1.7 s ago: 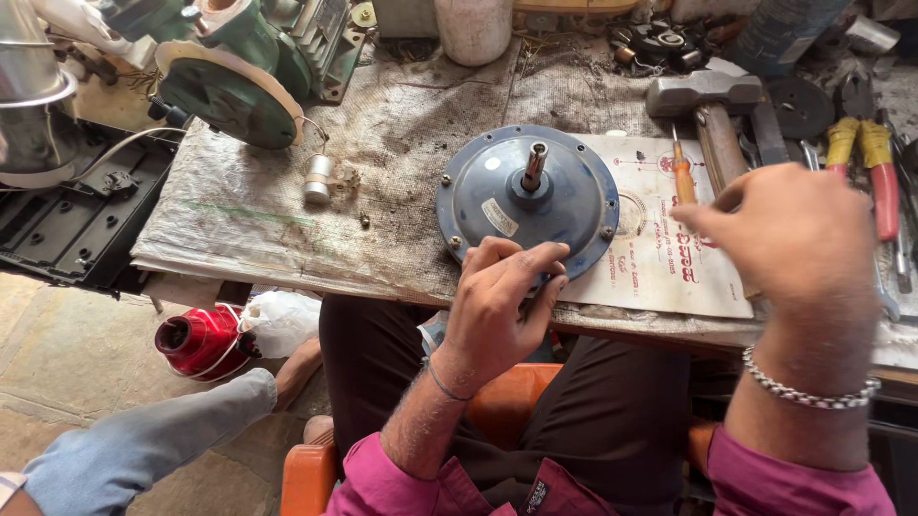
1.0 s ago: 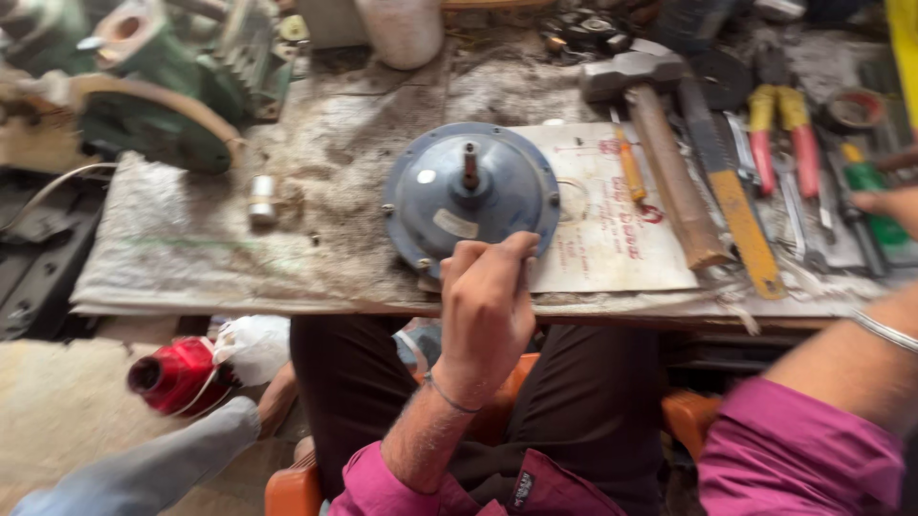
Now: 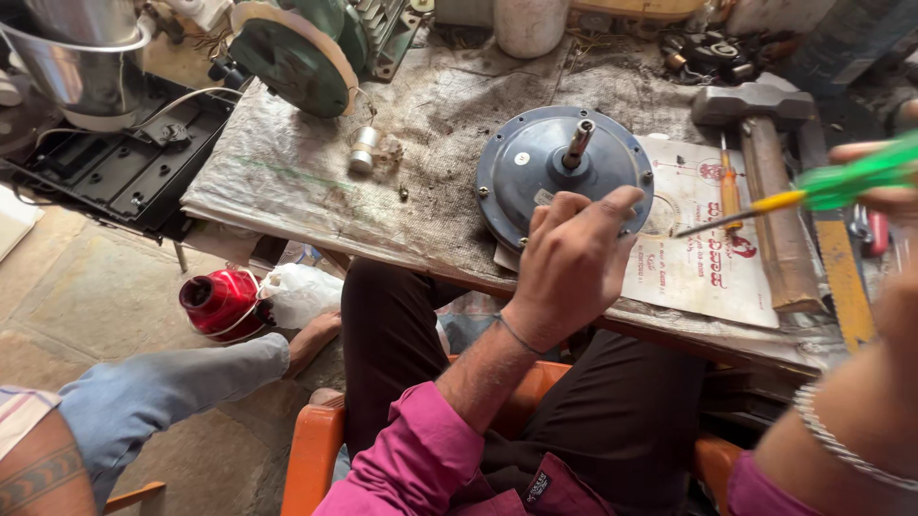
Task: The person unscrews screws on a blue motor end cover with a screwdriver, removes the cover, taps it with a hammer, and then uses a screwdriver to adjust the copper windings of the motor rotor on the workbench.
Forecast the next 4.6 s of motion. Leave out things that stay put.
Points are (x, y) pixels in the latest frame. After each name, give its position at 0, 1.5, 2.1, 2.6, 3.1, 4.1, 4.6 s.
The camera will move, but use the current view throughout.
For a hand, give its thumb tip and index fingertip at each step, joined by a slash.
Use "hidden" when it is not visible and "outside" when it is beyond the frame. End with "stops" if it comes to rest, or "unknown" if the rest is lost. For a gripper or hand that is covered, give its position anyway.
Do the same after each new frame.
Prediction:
blue motor cover with shaft and copper windings: (565, 181) (535, 150) (535, 152) (551, 145) (561, 147) (558, 135) (558, 135)
green-handled screwdriver: hidden (638, 120) (650, 109) (690, 92) (740, 74) (727, 58) (724, 63)
left hand: (632, 241)/(641, 196) (590, 212)/(592, 154) (592, 221)/(598, 161) (610, 216)/(623, 151) (629, 214)/(642, 150) unknown

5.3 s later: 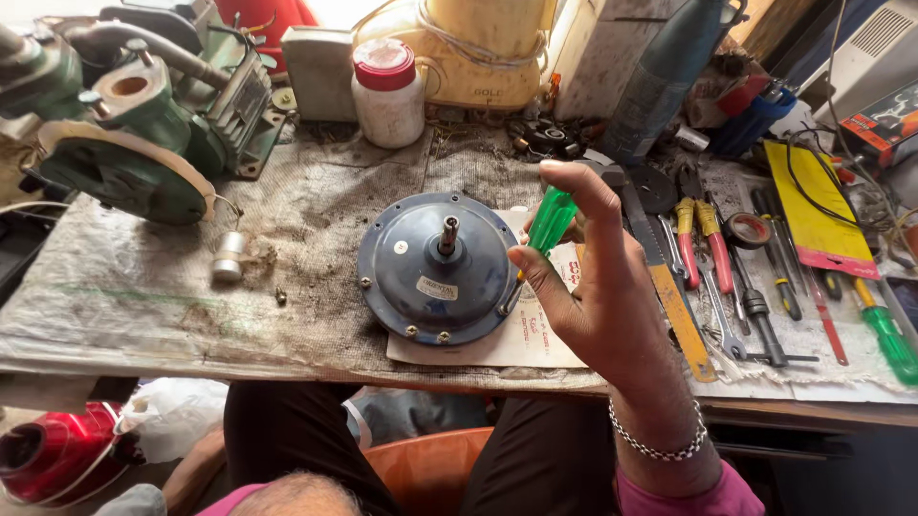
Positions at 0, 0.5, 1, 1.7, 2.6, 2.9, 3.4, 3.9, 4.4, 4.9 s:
blue motor cover with shaft and copper windings: (440, 268) (440, 268) (437, 253) (418, 262) (436, 260) (431, 252) (440, 253) (441, 246) (429, 242) (416, 243)
green-handled screwdriver: (542, 234) (548, 247) (569, 223) (589, 214) (617, 206) (574, 223) (566, 226) (555, 216) (521, 232) (503, 260)
right hand: (512, 253)/(554, 170) (524, 270)/(564, 183) (556, 240)/(593, 148) (583, 207)/(584, 184) (598, 224)/(665, 127) (551, 243)/(623, 135) (545, 245)/(603, 149) (532, 237)/(590, 150) (501, 262)/(532, 160) (463, 290)/(487, 199)

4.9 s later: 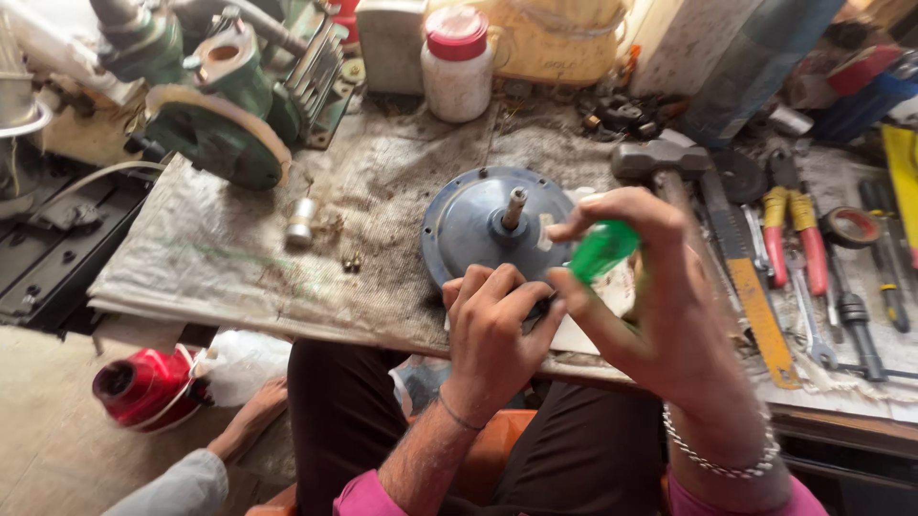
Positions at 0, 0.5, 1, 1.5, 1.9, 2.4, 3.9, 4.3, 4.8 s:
blue motor cover with shaft and copper windings: (499, 232) (507, 236) (502, 235) (505, 234) (506, 235) (518, 242) (532, 245) (527, 243) (504, 243)
green-handled screwdriver: (595, 255) (614, 238) (613, 229) (620, 232) (722, 203) (728, 187) (626, 258) stops
wooden-handled hammer: (668, 183) (668, 183) (668, 183) (668, 183) (668, 183) (668, 183) (668, 183) (668, 183) (696, 227)
left hand: (562, 304)/(547, 296) (558, 315)/(563, 267) (552, 315)/(562, 262) (551, 313)/(560, 264) (554, 311)/(561, 263) (465, 264)/(460, 229) (556, 217)/(449, 143) (559, 219)/(457, 142) (532, 217)/(478, 160)
right hand: (554, 283)/(595, 197) (590, 257)/(635, 163) (596, 251)/(653, 154) (585, 246)/(650, 163) (688, 221)/(768, 148) (699, 198)/(754, 160) (739, 244)/(747, 217) (695, 250)/(724, 204) (687, 228)/(720, 184)

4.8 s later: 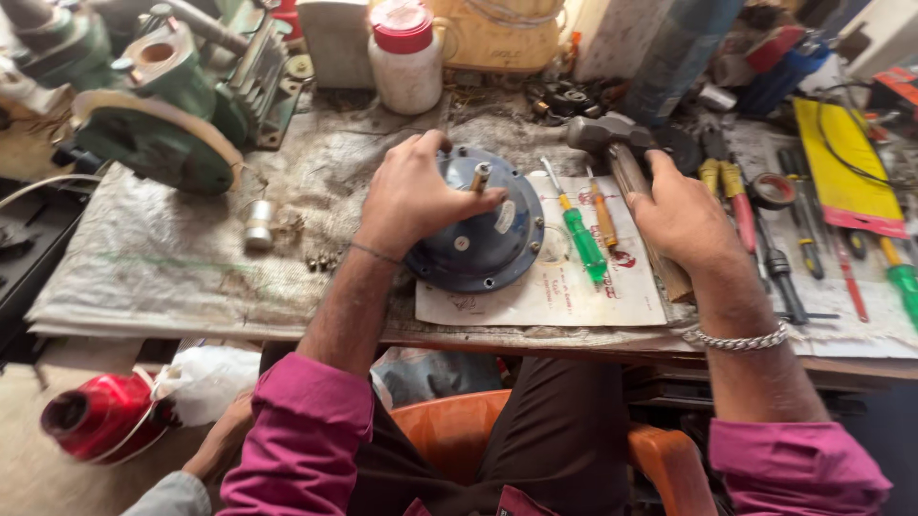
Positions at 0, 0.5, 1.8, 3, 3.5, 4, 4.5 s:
blue motor cover with shaft and copper windings: (473, 219) (454, 148) (460, 152) (463, 146) (461, 161) (441, 159) (485, 184)
green-handled screwdriver: (578, 232) (578, 232) (578, 232) (578, 232) (578, 232) (578, 232) (589, 214)
wooden-handled hammer: (631, 183) (667, 120) (672, 192) (698, 187) (733, 169) (655, 163) (672, 189)
small orange screwdriver: (601, 214) (601, 214) (601, 214) (601, 214) (601, 214) (601, 214) (587, 196)
left hand: (497, 193)/(444, 144) (480, 151)/(435, 93) (498, 146)/(444, 84) (493, 149)/(450, 82) (465, 123)/(412, 96) (433, 119)/(392, 119) (475, 146)/(440, 150)
right hand: (632, 195)/(657, 154) (650, 196)/(666, 122) (637, 264)/(659, 210) (641, 281)/(676, 221) (705, 226)/(748, 142) (671, 204)/(655, 167) (592, 232)/(575, 201)

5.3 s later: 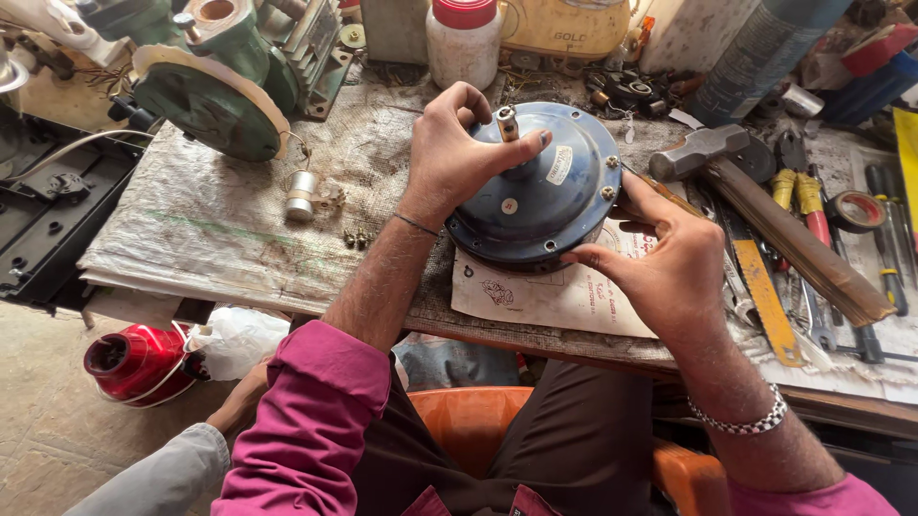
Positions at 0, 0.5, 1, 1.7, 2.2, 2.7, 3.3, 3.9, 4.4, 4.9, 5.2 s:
blue motor cover with shaft and copper windings: (534, 181) (523, 153) (498, 133) (449, 108) (378, 93) (368, 96) (376, 89) (375, 95) (382, 98) (413, 105) (427, 111)
gold metal ring: hidden hidden (534, 148) (574, 80) (495, 192) (479, 196) (484, 195) (493, 175) (522, 96) stops
dark motor bottom cover with bearing: (531, 262) (531, 262) (531, 262) (531, 262) (531, 262) (531, 262) (531, 262) (475, 184) (512, 108) stops
left hand: (540, 137)/(485, 126) (489, 102)/(467, 110) (438, 85)/(455, 100) (390, 66)/(442, 90) (303, 58)/(374, 36) (294, 58)/(383, 44) (300, 57)/(374, 39) (305, 58)/(376, 43) (311, 57)/(390, 54) (349, 58)/(418, 48) (362, 61)/(429, 52)
right hand: (564, 254)/(613, 164) (558, 207)/(607, 114) (495, 233)/(546, 67) (534, 191)/outside (488, 268)/(487, 137) (474, 271)/(473, 149) (470, 275)/(471, 180) (486, 247)/(485, 199) (533, 141)/(523, 110) (539, 153)/(535, 120) (541, 154)/(542, 119)

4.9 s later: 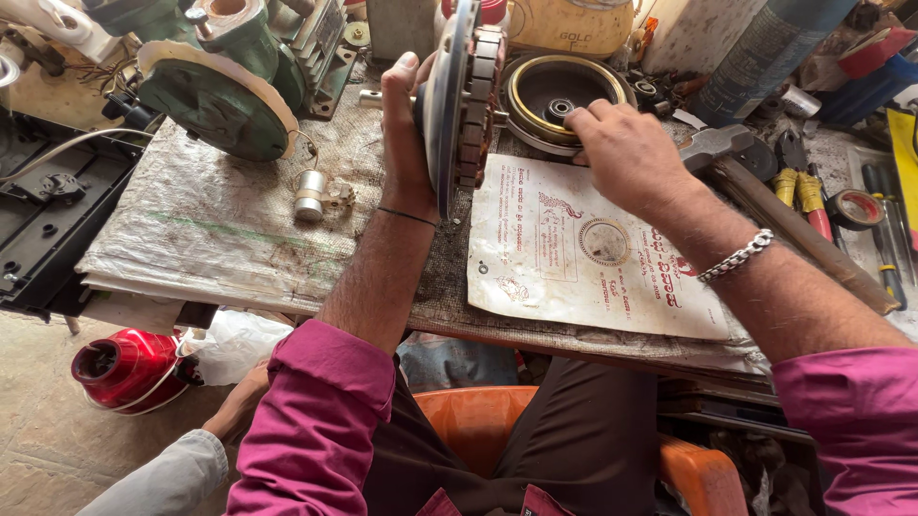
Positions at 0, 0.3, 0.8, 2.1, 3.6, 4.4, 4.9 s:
blue motor cover with shaft and copper windings: (462, 106) (474, 112) (480, 110) (479, 117) (487, 119) (491, 123) (491, 125)
left hand: (402, 58)/(469, 49) (416, 61)/(475, 53) (422, 63)/(475, 58) (421, 65)/(473, 58) (420, 71)/(462, 64) (428, 74)/(469, 65) (441, 67)/(507, 69)
right hand: (576, 154)/(572, 121) (579, 155)/(580, 120) (583, 132)/(579, 122) (503, 256)/(498, 248) (699, 122)/(705, 116) (727, 252)/(748, 236) (747, 263)/(770, 263)

